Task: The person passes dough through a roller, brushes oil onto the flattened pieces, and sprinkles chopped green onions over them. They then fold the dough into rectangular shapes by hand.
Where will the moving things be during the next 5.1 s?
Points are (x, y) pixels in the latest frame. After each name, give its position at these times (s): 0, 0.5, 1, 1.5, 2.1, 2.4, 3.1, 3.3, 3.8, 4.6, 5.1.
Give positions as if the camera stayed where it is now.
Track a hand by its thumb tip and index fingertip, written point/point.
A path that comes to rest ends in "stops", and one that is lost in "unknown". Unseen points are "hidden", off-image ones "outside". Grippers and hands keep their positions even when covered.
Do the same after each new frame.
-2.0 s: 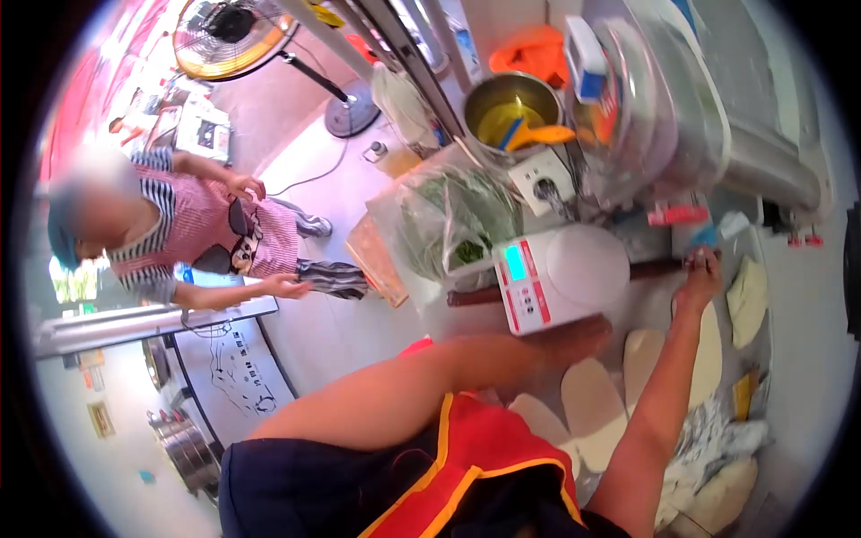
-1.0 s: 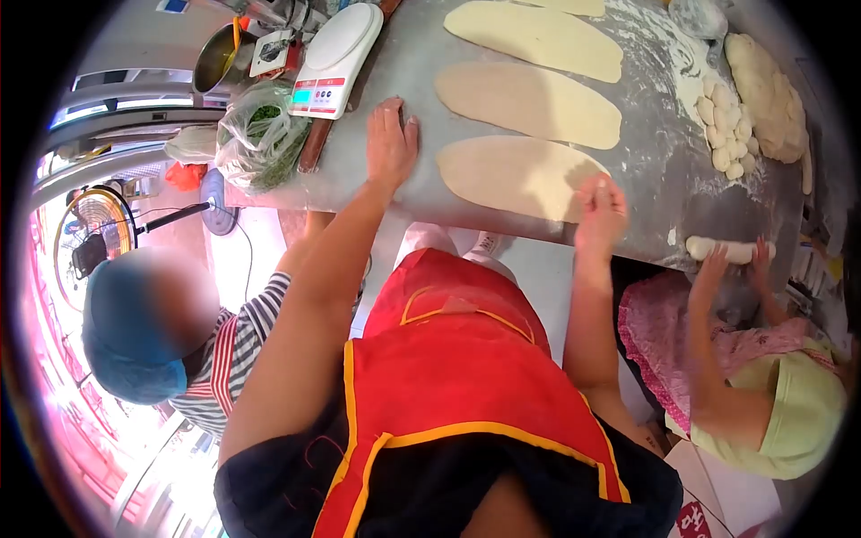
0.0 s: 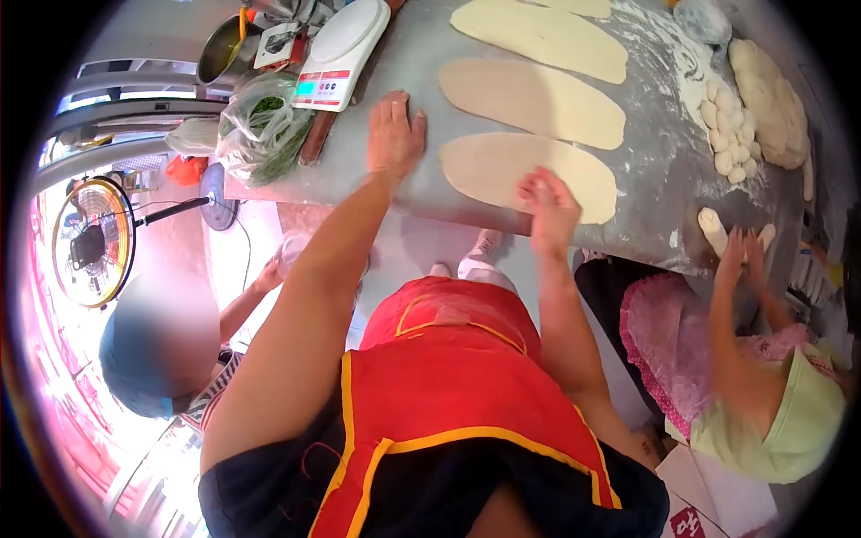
clear plastic bag of chopped green onions: (264, 128) (264, 128) (264, 128) (264, 128) (264, 128) (264, 128) (264, 128) (264, 128) (265, 120) (248, 141) (251, 137)
left hand: (420, 115)/(406, 96) (419, 114)/(405, 95) (416, 114)/(398, 92) (411, 116)/(392, 88) (440, 57)/(417, 45) (507, 27)/(532, 36) (345, 136)/(332, 127) (297, 116)/(281, 110) (281, 138)/(277, 139) (283, 148)/(278, 152) (285, 147)/(279, 152)
right hand: (552, 180)/(549, 170) (568, 110)/(567, 102) outside outside (542, 50)/(533, 41) (524, 41)/(532, 35) (327, 80)/(315, 76) (303, 79)/(301, 77) (283, 90)/(280, 90) (286, 104)/(285, 105) (273, 108)/(273, 110)

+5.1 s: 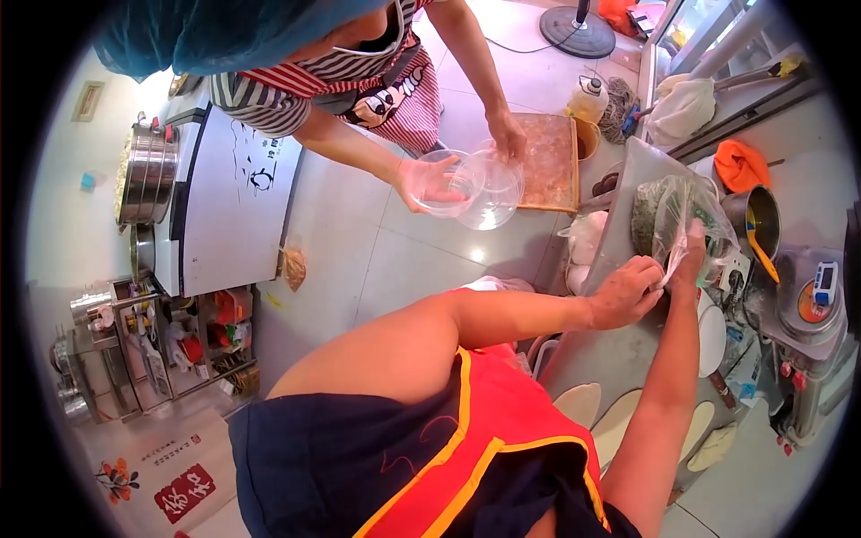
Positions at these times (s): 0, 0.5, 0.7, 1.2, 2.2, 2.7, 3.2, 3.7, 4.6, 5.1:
handful of chopped green onions: hidden hidden hidden (686, 297) (686, 434) (648, 447) (640, 433) (591, 425) (538, 414) (543, 428)
left hand: (657, 293)/(655, 285) (661, 294)/(660, 286) (661, 297)/(661, 289) (640, 322)/(651, 299) (643, 400)/(661, 395) (642, 401)/(661, 398) (642, 404)/(660, 398) stops
right hand: (690, 226)/(687, 214) (690, 222)/(689, 213) (692, 227)/(695, 220) (722, 301)/(713, 298) (695, 456)/(697, 460) (669, 466)/(671, 466) (645, 463)/(650, 467) (606, 455)/(614, 459) (557, 455)/(570, 452) (525, 434)/(561, 440)

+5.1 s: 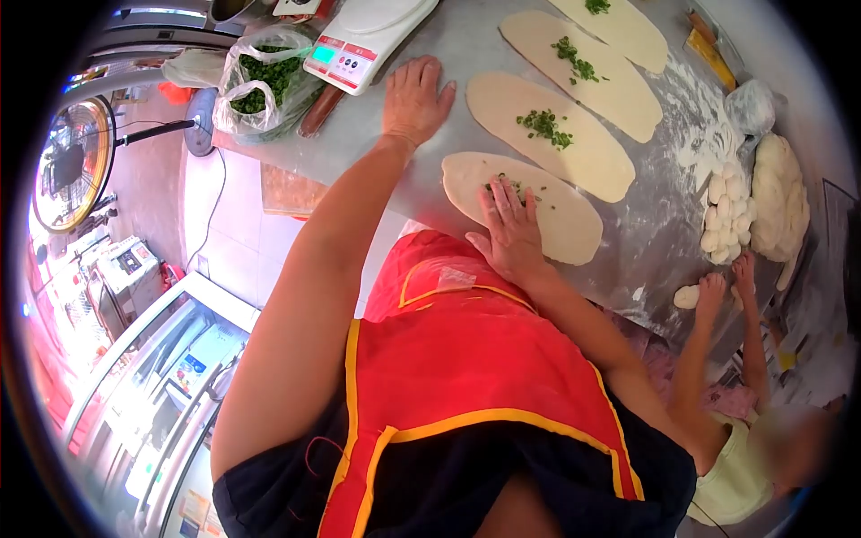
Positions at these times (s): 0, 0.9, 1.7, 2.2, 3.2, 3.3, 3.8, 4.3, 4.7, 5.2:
flattened oval dough sheet: (522, 204) (522, 204) (525, 202) (545, 212) (549, 214) (555, 218) (555, 218) (561, 222) (553, 216) (549, 208)
left hand: (451, 85)/(438, 65) (463, 137)/(462, 128) (462, 176)/(453, 158) (528, 210)/(521, 197) (528, 207)/(512, 203) (538, 219)/(527, 206) (551, 236)/(562, 218) (557, 243)/(574, 229) (551, 224)/(555, 202) (556, 223)/(545, 192)
right hand: (475, 235)/(488, 189) (517, 252)/(535, 216) (515, 247)/(529, 214) (531, 246)/(550, 216) (534, 224)/(536, 206) (547, 224)/(541, 210) (565, 233)/(579, 218) (591, 254)/(599, 253) (569, 243)/(575, 235) (562, 241)/(597, 217)

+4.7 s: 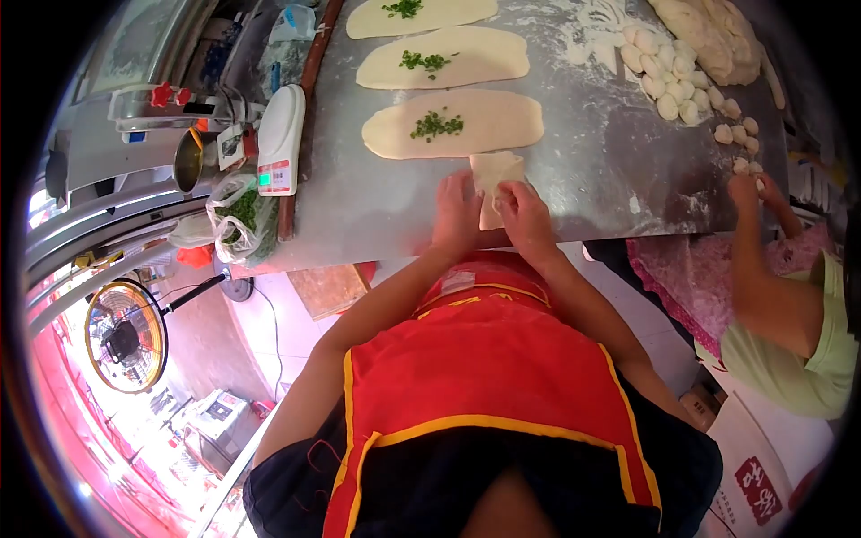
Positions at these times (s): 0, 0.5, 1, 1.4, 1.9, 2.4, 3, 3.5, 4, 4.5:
flattened oval dough sheet: (496, 188) (491, 184) (499, 189) (513, 192) (626, 171) (537, 212) (559, 170) (560, 183) (558, 173) (573, 157)
left hand: (482, 194)/(472, 175) (496, 192)/(472, 174) (493, 198)/(472, 185) (514, 210)/(509, 182) (603, 172)/(615, 157) (522, 209)/(538, 196) (560, 143)/(552, 147) (552, 179)/(567, 160) (522, 180)/(521, 171) (542, 158)/(542, 155)
right hand: (507, 199)/(509, 189) (491, 201)/(505, 161) (511, 189)/(527, 170) (520, 208)/(523, 179) (617, 190)/(626, 174) (535, 223)/(546, 208) (582, 163)/(580, 152) (571, 189)/(578, 165) (583, 165)/(585, 155) (581, 152)/(582, 152)

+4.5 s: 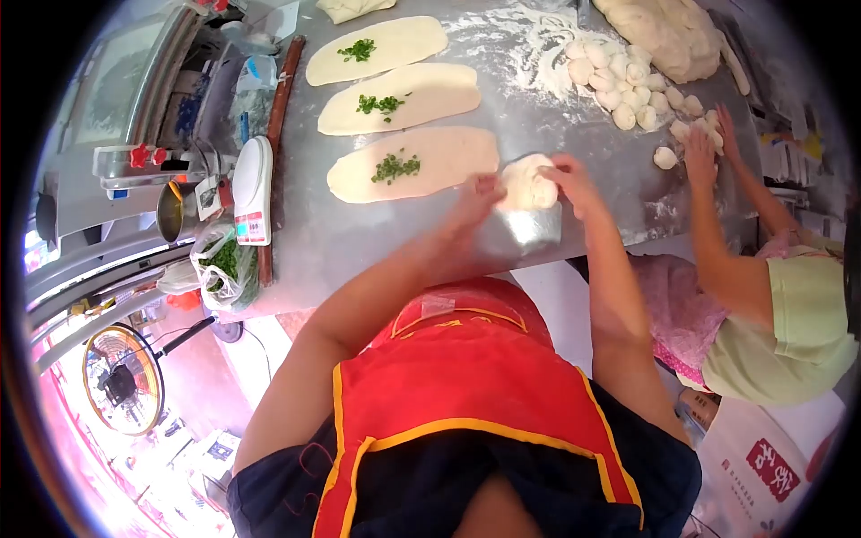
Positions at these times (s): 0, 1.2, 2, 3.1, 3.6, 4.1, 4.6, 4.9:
flattened oval dough sheet: (529, 183) (545, 195) (528, 193) stops
flattened oval dough sheet: (412, 164) (412, 164) (412, 164) (412, 165) (428, 157) stops
left hand: (497, 188)/(498, 185) (521, 210)/(525, 189) (338, 180)/(329, 184) (343, 184)/(336, 183) (391, 168)/(384, 156) (379, 174)/(374, 150) (384, 169)/(376, 177) (395, 161)/(386, 164)
right hand: (537, 176)/(539, 177) (561, 206)/(558, 192) (383, 211)/(375, 175) (426, 197)/(425, 161) (414, 205)/(412, 166) (398, 195)/(400, 161) (399, 195)/(395, 168) (406, 172)/(407, 157)

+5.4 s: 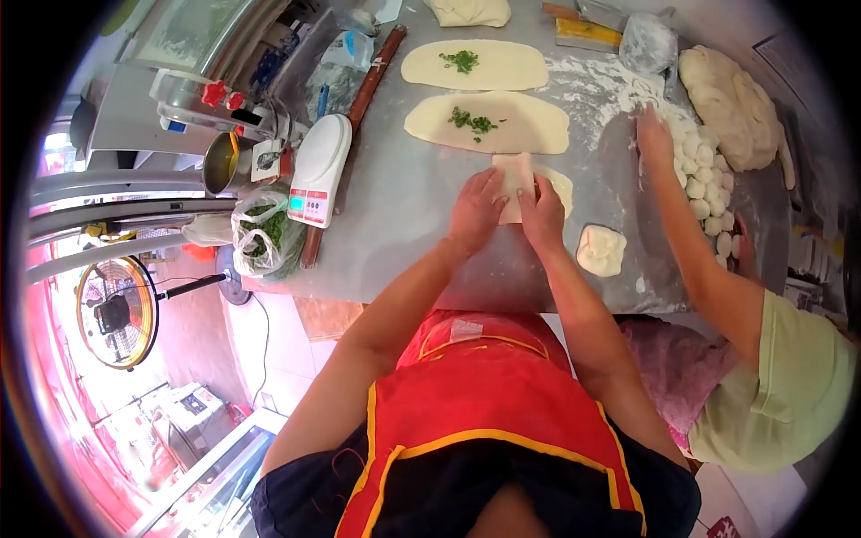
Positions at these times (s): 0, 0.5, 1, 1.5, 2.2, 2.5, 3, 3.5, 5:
flattened oval dough sheet: (486, 122) (486, 122) (486, 122) (486, 122) (486, 122) (486, 122) (486, 122) (488, 126) (512, 121)
left hand: (503, 198)/(500, 173) (522, 209)/(527, 183) (495, 196)/(498, 185) (454, 185)/(457, 180) (461, 143)/(459, 116) (457, 154)/(455, 126) (466, 144)/(461, 116) (414, 122)/(402, 116) (477, 117)/(461, 121)
right hand: (522, 192)/(528, 180) (561, 193)/(570, 190) (525, 192)/(526, 181) (496, 147)/(504, 148) (483, 137)/(481, 105) (483, 146)/(482, 114) (485, 133)/(482, 107) (479, 153)/(473, 126) (484, 111)/(480, 110)

